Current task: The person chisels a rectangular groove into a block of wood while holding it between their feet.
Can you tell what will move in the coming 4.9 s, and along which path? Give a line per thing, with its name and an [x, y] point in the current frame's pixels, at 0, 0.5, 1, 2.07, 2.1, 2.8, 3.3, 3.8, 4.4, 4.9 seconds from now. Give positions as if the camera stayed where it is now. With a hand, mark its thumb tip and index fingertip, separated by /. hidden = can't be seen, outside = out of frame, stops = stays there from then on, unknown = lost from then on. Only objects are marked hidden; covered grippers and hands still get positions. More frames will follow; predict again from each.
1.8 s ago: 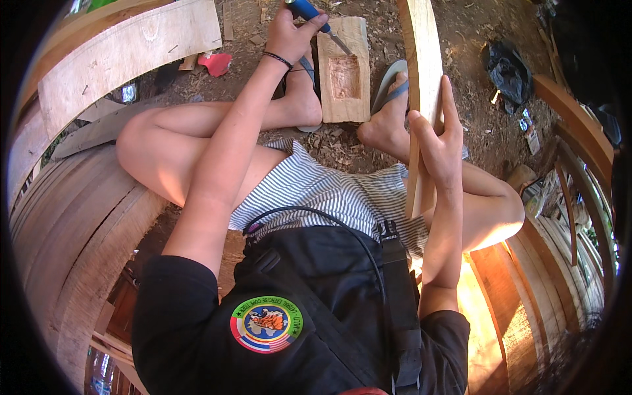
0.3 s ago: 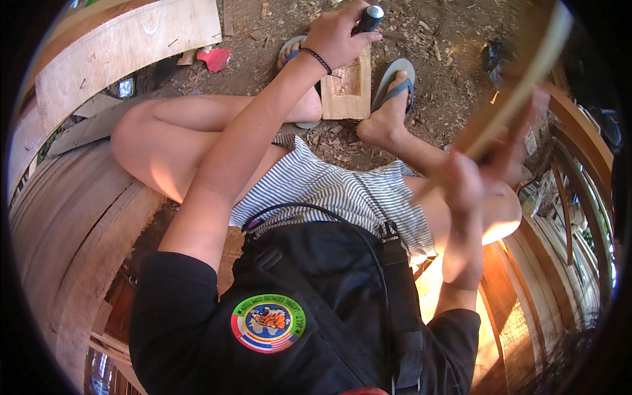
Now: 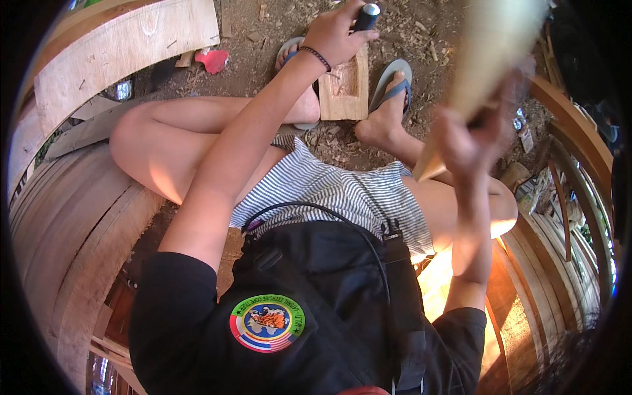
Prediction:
blue-handled chisel: [362, 22] [333, 15] [325, 16] [338, 17] [339, 16] [328, 19] [321, 21] [320, 36] [320, 37] [344, 33]
wooden plank used as a mallet: [476, 79] [412, 69] [423, 86] [416, 91] [418, 91] [402, 82] [418, 105] stops
left hand: [376, 37]/[369, 14] [341, 13]/[326, 4] [334, 13]/[320, 12] [354, 26]/[338, 14] [358, 26]/[342, 13] [352, 21]/[345, 6] [330, 15]/[307, 17] [331, 30]/[304, 28] [333, 29]/[302, 31] [365, 40]/[353, 25]
right hand: [428, 103]/[477, 42] [406, 108]/[440, 54] [410, 116]/[441, 83] [408, 119]/[436, 85] [410, 120]/[435, 84] [401, 119]/[420, 61] [411, 124]/[430, 99] stops

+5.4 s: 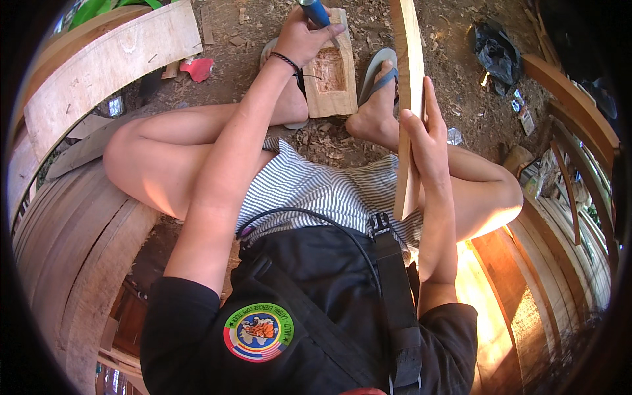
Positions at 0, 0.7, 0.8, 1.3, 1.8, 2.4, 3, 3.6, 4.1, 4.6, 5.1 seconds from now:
blue-handled chisel: [320, 18] [370, 15] [375, 16] [378, 20] [382, 25] [382, 24] [380, 27] [379, 26] [376, 24] [372, 25] [261, 32]
wooden plank used as a mallet: [411, 95] [425, 87] [424, 86] [422, 87] [420, 88] [420, 87] [420, 88] [419, 88] [491, 103] [507, 90] [437, 98]
left hand: [339, 32]/[327, 25] [370, 19]/[377, 2] [374, 21]/[381, 4] [382, 26]/[389, 9] [387, 32]/[393, 14] [388, 28]/[394, 11] [387, 32]/[393, 15] [386, 31]/[392, 14] [378, 32]/[390, 14] [378, 36]/[384, 17] [253, 17]/[250, 22]
right hand: [403, 113]/[424, 82] [416, 115]/[436, 86] [415, 114]/[435, 86] [415, 115]/[433, 85] [411, 115]/[431, 86] [412, 114]/[431, 87] [411, 114]/[431, 86] [410, 113]/[430, 86] [455, 124]/[490, 85] [407, 128]/[441, 77] [433, 116]/[441, 99]

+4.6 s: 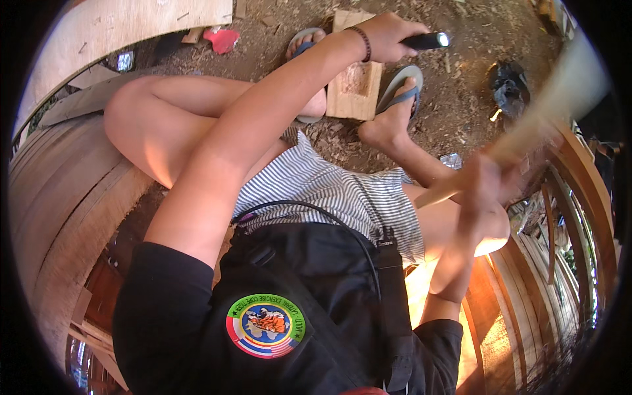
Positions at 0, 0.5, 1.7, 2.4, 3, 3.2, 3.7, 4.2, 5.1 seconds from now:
blue-handled chisel: [413, 41] [297, 17] [352, 15] [371, 22] [381, 5] [341, 0] [346, 6] [383, 27] [383, 25]
wooden plank used as a mallet: [523, 136] [455, 125] [440, 112] [513, 136] [444, 82] [442, 90] [433, 98] [494, 115] [455, 100]
left hand: [415, 54]/[426, 37] [294, 1]/[289, 5] [369, 13]/[344, 5] [387, 31]/[370, 17] [394, 15]/[377, 0] outside [354, 1]/outside [393, 38]/[382, 20] [391, 37]/[379, 17]
right hand: [427, 148]/[467, 109] [449, 142]/[457, 126] [427, 136]/[449, 114] [470, 152]/[527, 99] [432, 103]/[471, 58] [426, 113]/[464, 81] [420, 120]/[452, 92] [454, 164]/[528, 64] [438, 127]/[479, 75]

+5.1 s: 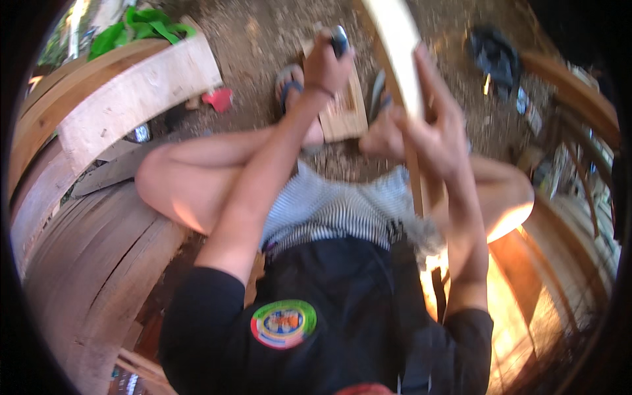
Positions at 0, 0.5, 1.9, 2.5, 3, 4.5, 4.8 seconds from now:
blue-handled chisel: [340, 45] [317, 26] [279, 51] [298, 76] [298, 71] [297, 40] [312, 43]
wooden plank used as a mallet: [404, 84] [431, 88] [394, 85] [380, 86] [367, 73] [378, 88] [378, 87]
left hand: [351, 53]/[334, 40] outside [282, 35]/[277, 42] [288, 62]/[285, 67] [278, 56]/[285, 62] [307, 40]/[295, 32] [329, 54]/[319, 49]
right hand: [396, 112]/[418, 53] [422, 95]/[439, 72] [390, 112]/[411, 78] [379, 124]/[397, 91] [364, 117]/[383, 82] [376, 121]/[392, 85] [378, 123]/[394, 88]

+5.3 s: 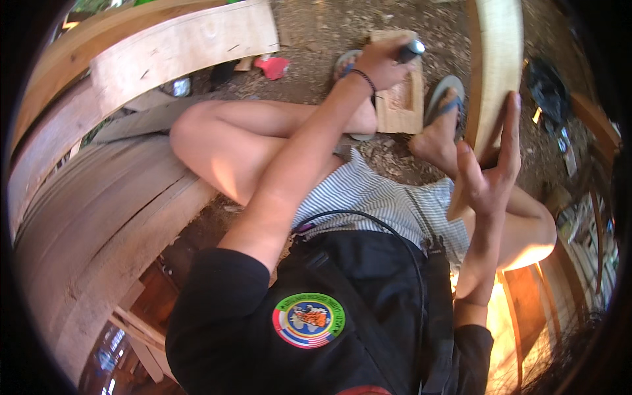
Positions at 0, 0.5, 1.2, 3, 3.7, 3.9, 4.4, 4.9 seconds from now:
blue-handled chisel: [407, 53] [401, 71] [392, 99] [383, 63] [379, 61] [361, 41] [385, 87] hidden
wooden plank used as a mallet: [491, 94] [429, 90] [440, 99] [457, 102] [454, 84] [479, 98] [428, 93] [424, 101]
left hand: [413, 67]/[409, 46] [407, 59]/[406, 39] [410, 103]/[408, 100] [394, 76]/[400, 64] [409, 67]/[401, 56] [377, 27]/[367, 31] [375, 62]/[365, 73] [234, 94]/[221, 87]
right hand: [461, 141]/[510, 90] [436, 155]/[448, 101] [428, 139]/[451, 105] [448, 152]/[468, 109] [451, 155]/[475, 98] [462, 144]/[490, 104] [430, 142]/[450, 103] [424, 147]/[443, 106]

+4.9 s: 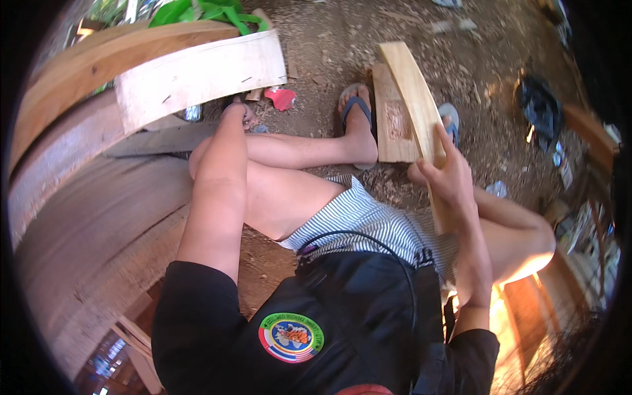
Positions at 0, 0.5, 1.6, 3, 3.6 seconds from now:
wooden plank used as a mallet: [425, 123] [433, 131] [454, 135] [464, 130] [517, 165]
left hand: [248, 112]/[236, 105] [270, 101]/[253, 95] [419, 154]/[413, 147] [418, 144]/[418, 133] [400, 143]/[401, 122]
right hand: [424, 166]/[441, 128] [431, 171]/[447, 134] [447, 158]/[468, 131] [462, 131]/[471, 125] [532, 165]/[511, 159]

